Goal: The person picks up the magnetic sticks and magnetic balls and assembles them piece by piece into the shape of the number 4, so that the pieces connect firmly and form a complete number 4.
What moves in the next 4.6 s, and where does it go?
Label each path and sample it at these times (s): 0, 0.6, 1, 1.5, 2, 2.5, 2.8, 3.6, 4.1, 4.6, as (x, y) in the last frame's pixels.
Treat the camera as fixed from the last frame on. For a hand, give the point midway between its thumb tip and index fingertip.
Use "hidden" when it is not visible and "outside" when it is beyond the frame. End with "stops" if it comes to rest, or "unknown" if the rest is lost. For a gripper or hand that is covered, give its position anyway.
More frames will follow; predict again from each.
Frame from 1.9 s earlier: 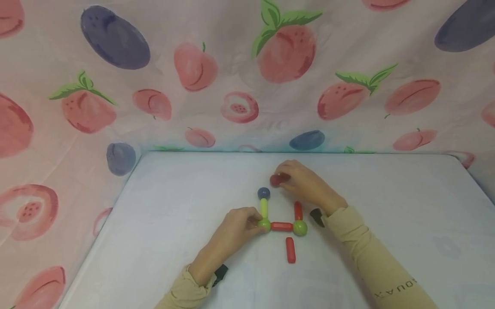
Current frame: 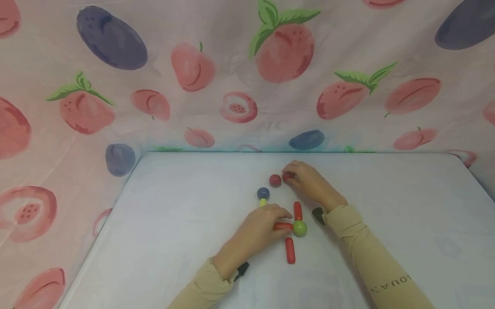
red magnetic ball: (288, 178) (289, 179) (290, 179) (292, 183) (295, 187) (295, 190) stops
right hand: (285, 178) (288, 178) (289, 179) (291, 183) (293, 186) (294, 191) (292, 193) (290, 193) (291, 194) (296, 199)

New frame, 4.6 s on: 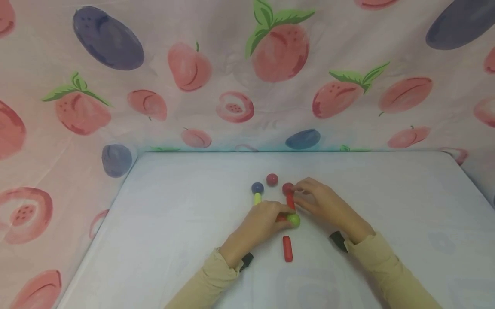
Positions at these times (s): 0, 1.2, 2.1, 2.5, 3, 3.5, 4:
red magnetic stick: (288, 249) (288, 249) (288, 249) (288, 248) (289, 248) (292, 242) (294, 236)
right hand: (293, 197) (295, 227) (288, 245) (287, 249) (288, 248) (292, 241) (293, 236)

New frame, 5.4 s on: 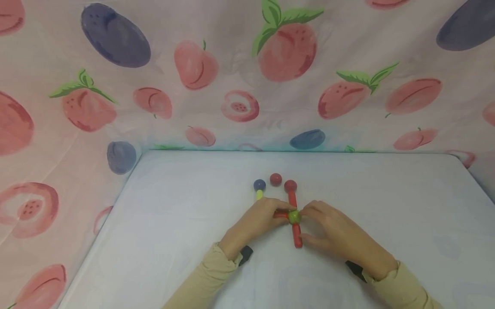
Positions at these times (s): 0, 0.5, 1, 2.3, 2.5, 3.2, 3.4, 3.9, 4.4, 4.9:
red magnetic ball: (276, 179) (276, 179) (276, 179) (276, 179) (276, 179) (276, 180) (276, 180) (278, 179) (285, 180) (291, 183)
right hand: (301, 227) (302, 210) (297, 198) (282, 182) (280, 182) (277, 183) (277, 183) (280, 181) (285, 183) (293, 185)

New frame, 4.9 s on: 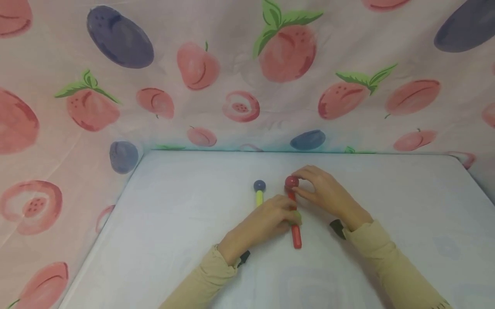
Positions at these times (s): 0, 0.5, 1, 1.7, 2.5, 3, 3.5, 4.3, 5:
red magnetic ball: (292, 183) (301, 187) (305, 190) (310, 198) (313, 216) (311, 226) (305, 234) (300, 246) (299, 251)
right hand: (293, 185) (302, 189) (307, 193) (313, 202) (317, 220) (314, 231) (308, 238) (303, 248) (300, 253)

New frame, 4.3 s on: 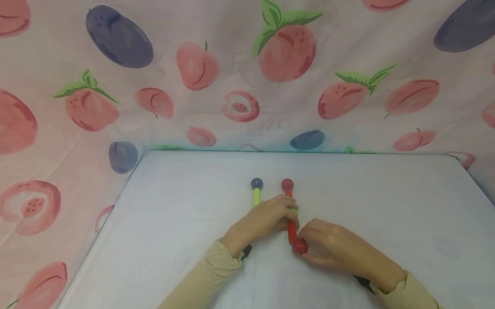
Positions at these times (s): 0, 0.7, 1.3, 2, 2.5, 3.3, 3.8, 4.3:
red magnetic ball: (300, 246) (298, 251) (297, 252) (296, 252) (294, 252) stops

